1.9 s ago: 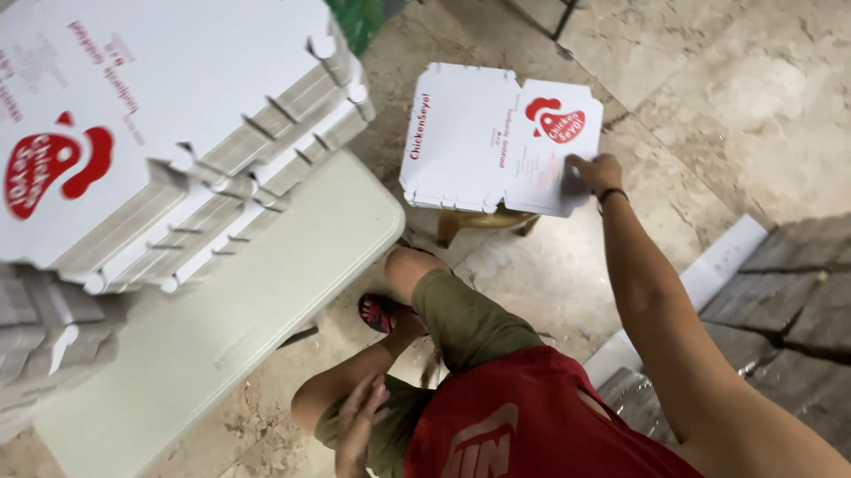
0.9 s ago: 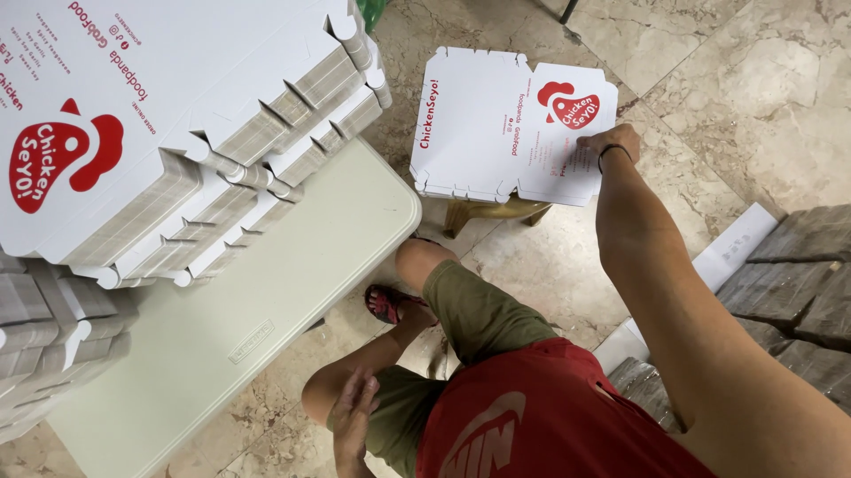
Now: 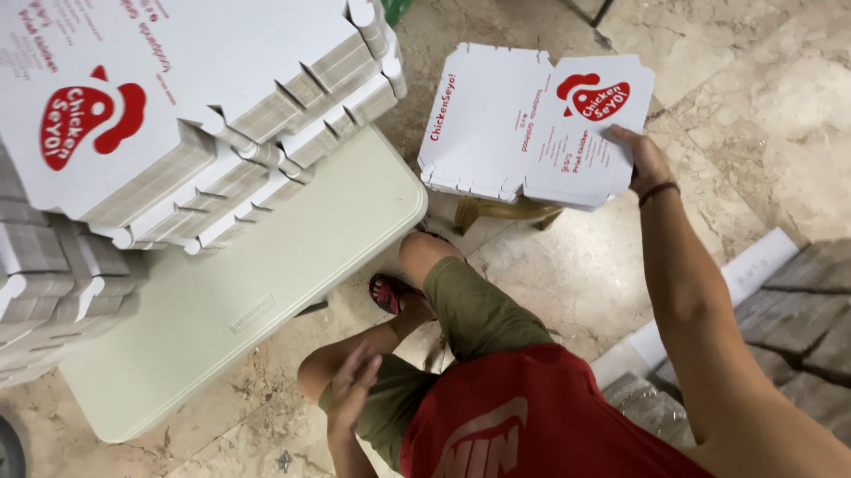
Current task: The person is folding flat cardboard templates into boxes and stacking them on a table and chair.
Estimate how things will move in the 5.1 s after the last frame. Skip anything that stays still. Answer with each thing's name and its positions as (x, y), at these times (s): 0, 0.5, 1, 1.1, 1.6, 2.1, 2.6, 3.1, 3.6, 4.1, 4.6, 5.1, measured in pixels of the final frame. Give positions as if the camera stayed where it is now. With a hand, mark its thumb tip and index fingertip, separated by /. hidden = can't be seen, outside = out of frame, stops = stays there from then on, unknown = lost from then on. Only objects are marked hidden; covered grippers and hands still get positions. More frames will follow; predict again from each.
bundle of flat white ChickenSeyo box templates: (535, 125) (644, 165) (595, 272) (519, 248) (216, 194) (240, 190) (235, 207) (222, 223) (366, 377) (397, 388) (416, 375) (421, 378)
left hand: (378, 361)/(365, 340) (463, 266)/(439, 234) (424, 336)/(416, 299) (344, 355)/(335, 332) (80, 363)/(45, 337) (88, 366)/(23, 336) (108, 364)/(52, 350) (92, 372)/(50, 396) outside (326, 447)/(325, 457) (337, 439)/(343, 436) (350, 434)/(353, 421)
right hand: (609, 136)/(603, 132) (746, 209)/(748, 199) unknown

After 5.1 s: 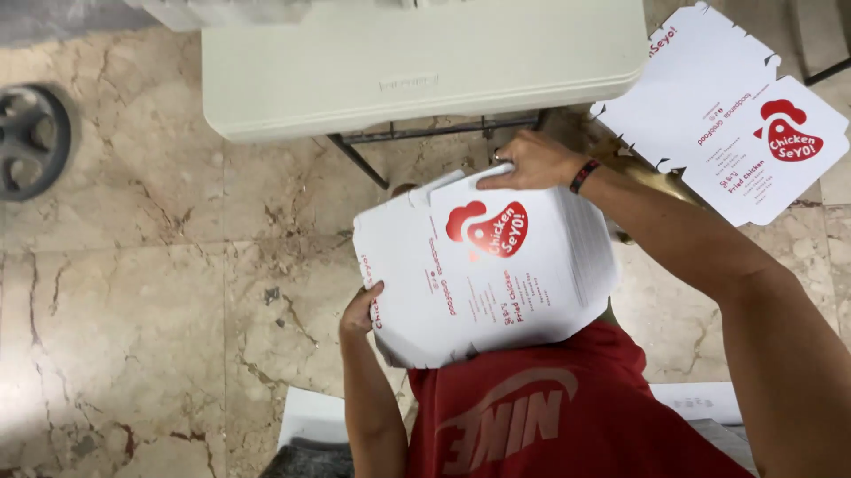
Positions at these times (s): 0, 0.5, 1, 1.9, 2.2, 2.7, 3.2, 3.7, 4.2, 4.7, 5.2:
bundle of flat white ChickenSeyo box templates: (481, 268) (466, 283) (462, 292) (483, 315) (483, 316) (487, 303) (485, 302) (481, 303) (478, 302) (472, 302) (465, 300)
left hand: (384, 279)/(385, 275) (420, 192)/(418, 228) (378, 203)/(394, 207) (375, 246)/(384, 279) (367, 258)/(381, 288) (375, 261)/(383, 291) (375, 259)/(382, 292) (377, 257)/(384, 289) stops
right hand: (484, 189)/(519, 178) (442, 247)/(479, 219) (413, 257)/(455, 238) (569, 301)/(558, 292) (562, 297)/(556, 295) (559, 243)/(535, 234) (563, 292)/(537, 251) (561, 273)/(534, 254) (550, 279)/(531, 237) (550, 306)/(526, 258) (541, 266)/(536, 228)

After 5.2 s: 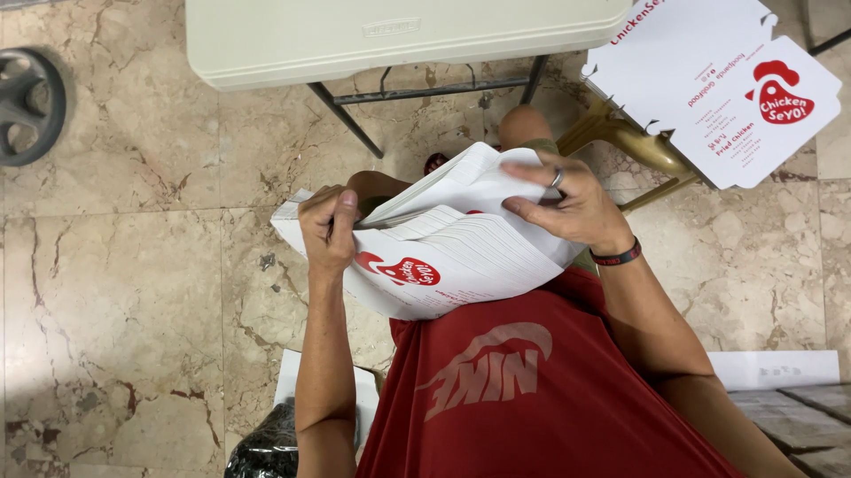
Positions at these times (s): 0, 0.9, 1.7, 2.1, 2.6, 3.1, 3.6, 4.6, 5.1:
right hand: (512, 207)/(506, 165) (503, 219)/(490, 178) (498, 232)/(480, 184) (496, 228)/(481, 187) (494, 196)/(466, 184) (487, 232)/(471, 186) (488, 198)/(459, 191) (481, 218)/(480, 162) (469, 193)/(451, 184)

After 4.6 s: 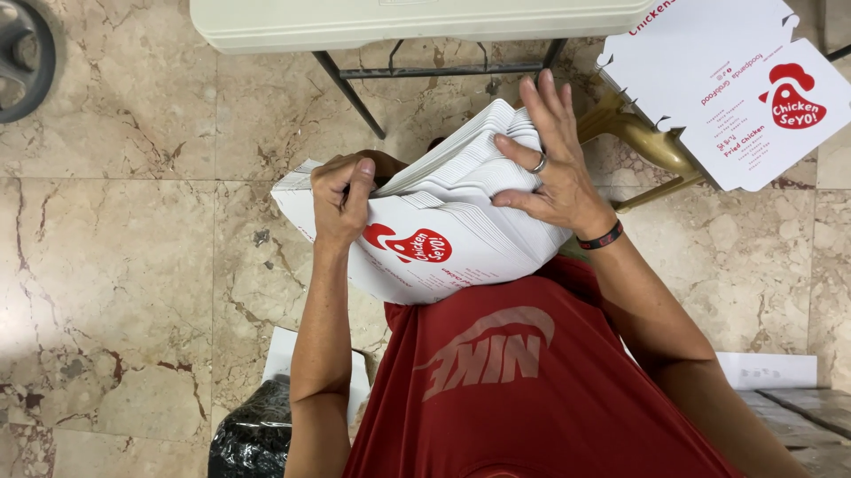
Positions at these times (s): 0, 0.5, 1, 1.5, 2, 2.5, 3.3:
bundle of flat white ChickenSeyo box templates: (432, 215) (428, 214) (430, 213) (430, 211) (429, 213) (432, 212) (470, 204)
left hand: (367, 160)/(361, 196) (366, 159)/(354, 195) (366, 158)/(354, 197) (368, 158)/(359, 195) (370, 157)/(357, 195) (371, 158)/(361, 195) (527, 96)/(500, 122)
right hand: (491, 198)/(495, 140) (479, 172)/(462, 161) (483, 225)/(465, 167) (482, 209)/(468, 167) (480, 218)/(460, 181) (476, 209)/(465, 180) (550, 168)/(565, 148)

